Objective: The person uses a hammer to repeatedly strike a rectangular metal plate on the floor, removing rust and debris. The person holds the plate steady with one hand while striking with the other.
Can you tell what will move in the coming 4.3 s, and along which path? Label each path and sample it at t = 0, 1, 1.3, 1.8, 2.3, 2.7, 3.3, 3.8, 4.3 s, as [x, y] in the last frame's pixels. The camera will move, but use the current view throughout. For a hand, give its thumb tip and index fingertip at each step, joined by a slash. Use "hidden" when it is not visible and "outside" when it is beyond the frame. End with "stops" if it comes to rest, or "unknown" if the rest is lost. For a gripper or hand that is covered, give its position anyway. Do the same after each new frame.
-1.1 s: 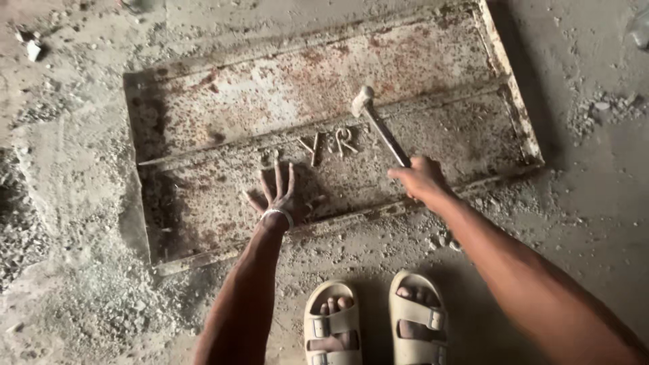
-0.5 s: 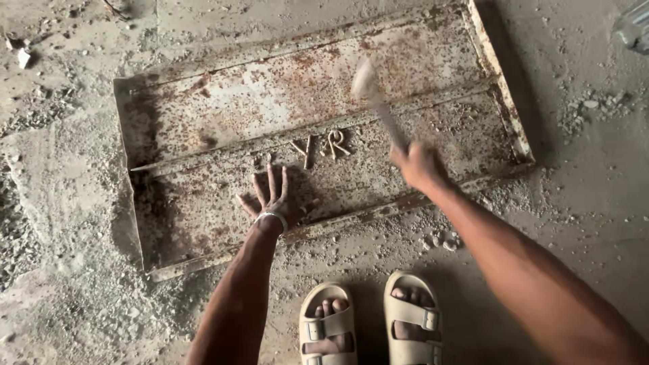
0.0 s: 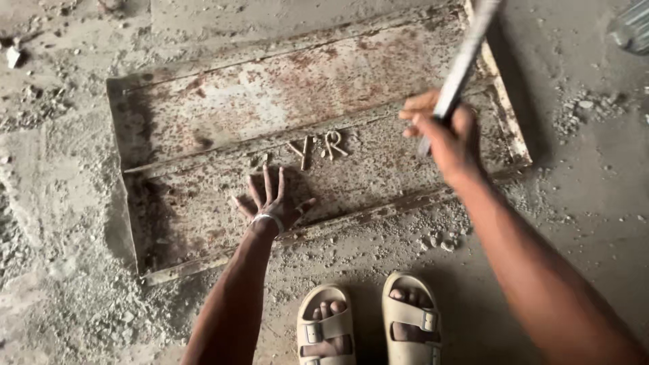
metal hammer with dark handle: [464, 59] [450, 97] [467, 104] [443, 122] [580, 51] [428, 120] [374, 130] [409, 54] [354, 103]
left hand: [316, 200]/[283, 167] [316, 203]/[284, 170] [318, 202]/[284, 169] [314, 200]/[285, 169] [316, 202]/[290, 173] [311, 205]/[282, 171] [300, 198]/[263, 165] [294, 205]/[263, 164] [294, 205]/[265, 164]
right hand: [424, 110]/[427, 109] [443, 131]/[456, 149] [459, 139]/[473, 162] [462, 143]/[475, 144] [538, 70]/[524, 93] [426, 156]/[435, 172] [381, 153]/[387, 168] [387, 107]/[386, 123] [366, 149]/[382, 166]

